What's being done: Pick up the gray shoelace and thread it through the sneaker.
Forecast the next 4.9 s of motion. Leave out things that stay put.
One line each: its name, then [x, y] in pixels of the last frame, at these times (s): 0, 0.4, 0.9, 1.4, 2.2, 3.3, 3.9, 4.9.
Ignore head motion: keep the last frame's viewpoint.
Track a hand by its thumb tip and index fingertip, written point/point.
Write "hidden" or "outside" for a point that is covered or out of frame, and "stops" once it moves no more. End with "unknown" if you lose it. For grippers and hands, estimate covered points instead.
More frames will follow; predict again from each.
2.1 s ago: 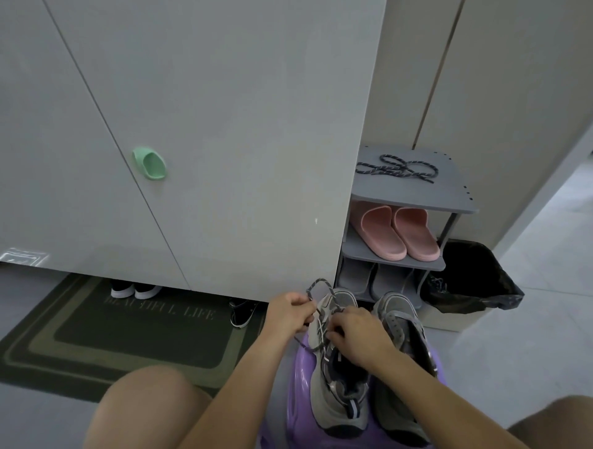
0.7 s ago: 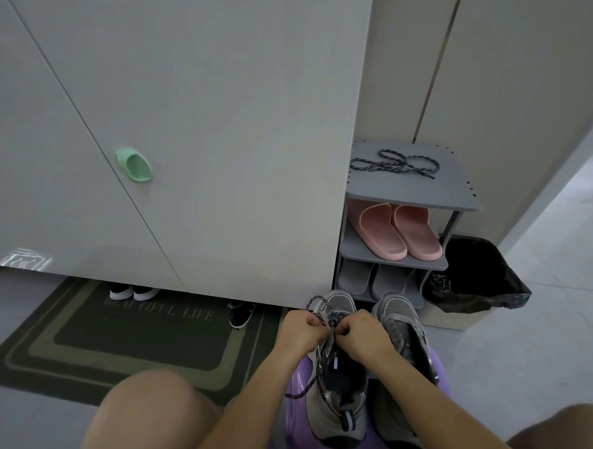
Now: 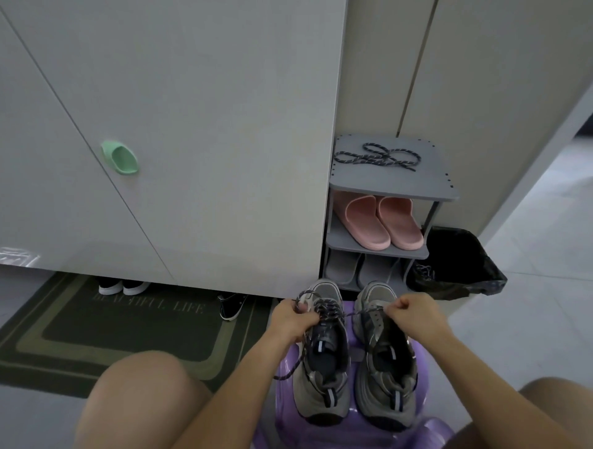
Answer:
gray speckled shoelace: [328, 312] [324, 309] [323, 309] [330, 312] [330, 314] [352, 303] [335, 311] [333, 311]
gray sneaker: [322, 356] [322, 357] [322, 356] [322, 355] [323, 357] [328, 366] stops
left hand: [317, 316]/[311, 310] [319, 321]/[311, 310] [315, 321]/[308, 308] [316, 319]/[316, 305] [316, 332]/[300, 332] [343, 312]/[346, 316] [345, 330]/[337, 322] [333, 327]/[335, 330]
right hand: [388, 308]/[393, 322] [334, 313]/[340, 310] [333, 309]/[341, 311] [363, 318]/[364, 315] [387, 322]/[399, 328] [363, 296]/[367, 287] [356, 317]/[351, 317] [352, 319]/[347, 309]

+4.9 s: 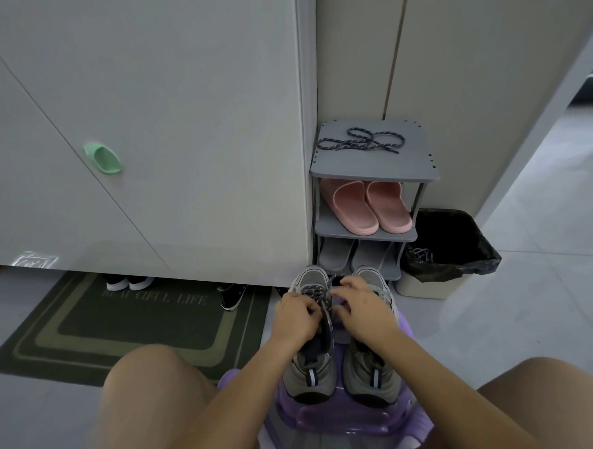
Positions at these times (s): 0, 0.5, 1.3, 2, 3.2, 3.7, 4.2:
gray speckled shoelace: [318, 295] [319, 295] [317, 297] [309, 300] [307, 289] [303, 295] [309, 299]
left hand: [318, 311]/[320, 314] [307, 304]/[311, 309] [298, 296]/[299, 286] [280, 325]/[271, 341] [296, 287]/[290, 291] [288, 299]/[286, 297] [296, 299]/[295, 297]
right hand: [335, 302]/[331, 293] [325, 325]/[331, 324] [322, 316]/[333, 312] [326, 317]/[330, 314] [302, 274]/[305, 277] [306, 297]/[309, 300] [309, 309]/[307, 299]

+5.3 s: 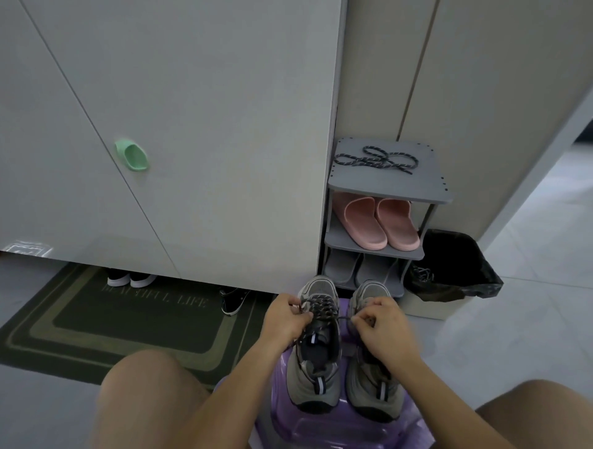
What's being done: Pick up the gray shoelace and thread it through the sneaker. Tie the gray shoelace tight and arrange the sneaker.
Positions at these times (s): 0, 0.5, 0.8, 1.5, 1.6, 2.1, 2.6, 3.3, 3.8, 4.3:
gray speckled shoelace: [376, 160] [376, 160] [376, 160] [376, 160] [376, 160] [377, 157] [385, 154] [419, 207] [417, 263] [401, 293]
gray sneaker: [316, 347] [315, 346] [314, 345] [306, 338] stops
left hand: [310, 312]/[300, 302] [309, 312]/[305, 309] [306, 310]/[304, 307] [361, 204]/[357, 205] [369, 179]/[363, 179] [370, 170]/[364, 167] [387, 189]/[387, 179] [332, 172]/[340, 177] [413, 261]/[418, 274] [390, 286]/[389, 295]
right hand: [355, 315]/[355, 322] [388, 334]/[391, 340] [377, 354]/[383, 370] [412, 233]/[418, 241] [421, 199]/[424, 207] [407, 157]/[398, 158] [392, 184]/[396, 182] [473, 228]/[497, 256] [418, 268]/[415, 254] [405, 304]/[405, 292]

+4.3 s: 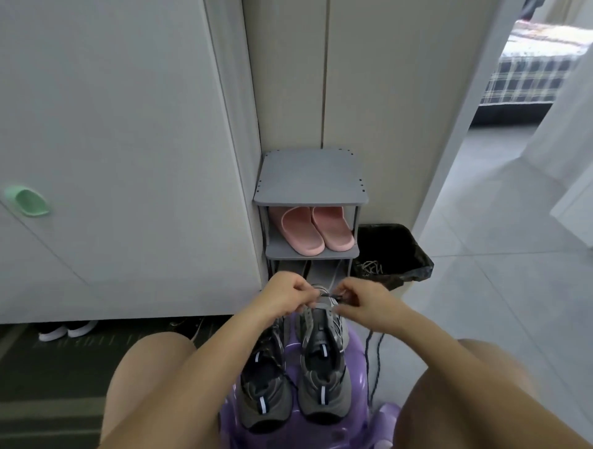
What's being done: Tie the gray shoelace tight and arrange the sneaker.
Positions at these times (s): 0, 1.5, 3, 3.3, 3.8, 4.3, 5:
gray speckled shoelace: [330, 296] [330, 310] [302, 302] [292, 309] [313, 307] [299, 306] [316, 309]
gray sneaker: [323, 359] [326, 381] [324, 364] [326, 361] stops
left hand: [318, 292]/[317, 301] [325, 309]/[327, 307] [276, 290]/[273, 299] [234, 315]/[229, 318] [305, 306]/[303, 301] [253, 298]/[251, 302] [299, 306]/[302, 304]
right hand: [332, 306]/[332, 294] [337, 298]/[334, 299] [329, 321]/[328, 316] [329, 324]/[329, 322] [329, 324]/[328, 319] [332, 326]/[331, 317] [331, 327]/[329, 311]

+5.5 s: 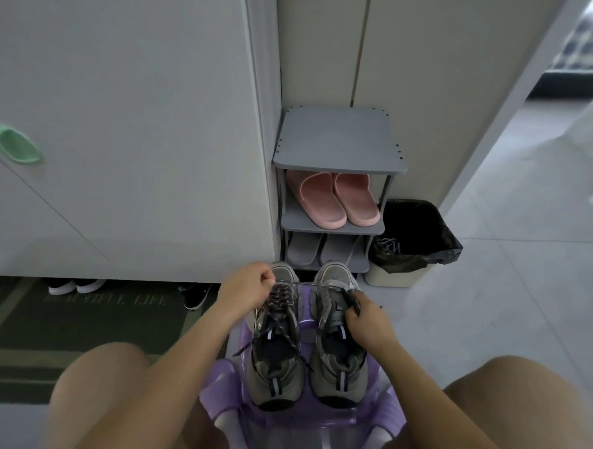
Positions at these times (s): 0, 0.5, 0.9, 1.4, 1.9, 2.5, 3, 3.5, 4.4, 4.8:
gray speckled shoelace: [315, 285] [303, 286] [335, 289] [353, 294] [350, 269] [344, 229] [344, 262] [330, 262] [338, 283] [328, 264]
left hand: [272, 278]/[273, 283] [265, 265]/[265, 269] [324, 287]/[322, 291] [354, 298]/[353, 293] [340, 264]/[341, 237] [326, 247]/[324, 257] [316, 251]/[313, 258] [323, 254]/[318, 262] [322, 276]/[322, 276] [315, 267]/[323, 267]
right hand: [351, 307]/[346, 291] [350, 308]/[347, 294] [344, 297]/[347, 298] [354, 284]/[355, 291] [353, 258]/[350, 266] [366, 209]/[364, 221] [361, 272]/[367, 281] [324, 296]/[332, 310] [356, 282]/[356, 276] [336, 265]/[336, 270]

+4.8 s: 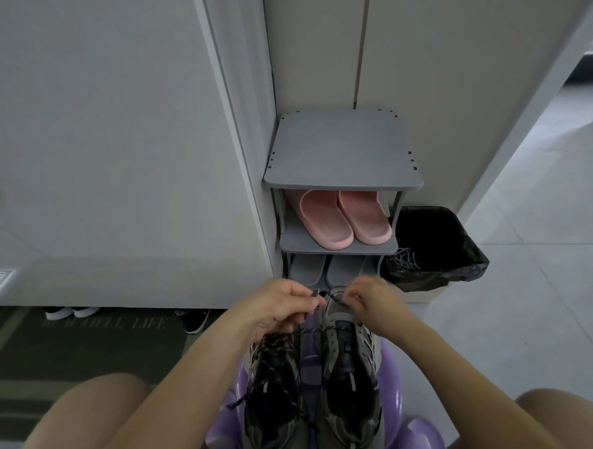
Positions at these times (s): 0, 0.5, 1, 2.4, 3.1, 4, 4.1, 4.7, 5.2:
gray speckled shoelace: [333, 296] [340, 309] [334, 311] [359, 325] [335, 316] [339, 313] [337, 314] [351, 320] [353, 324]
gray sneaker: [350, 375] [349, 378] [349, 381] [348, 382] [348, 383] [348, 383] [349, 382] [349, 387] [349, 389]
left hand: [317, 304]/[326, 305] [328, 307]/[326, 307] [332, 307]/[328, 305] [332, 321]/[331, 309] [334, 322]/[330, 309] [331, 320]/[325, 311] [331, 320]/[325, 311] [332, 318]/[327, 324] [321, 313]/[315, 323]
right hand: [342, 295]/[343, 299] [350, 306]/[357, 308] [338, 315]/[338, 315] [422, 328]/[433, 337] [340, 314]/[345, 307] [336, 318]/[347, 315] [337, 316]/[349, 320] [361, 330]/[366, 328] [397, 333]/[413, 351]

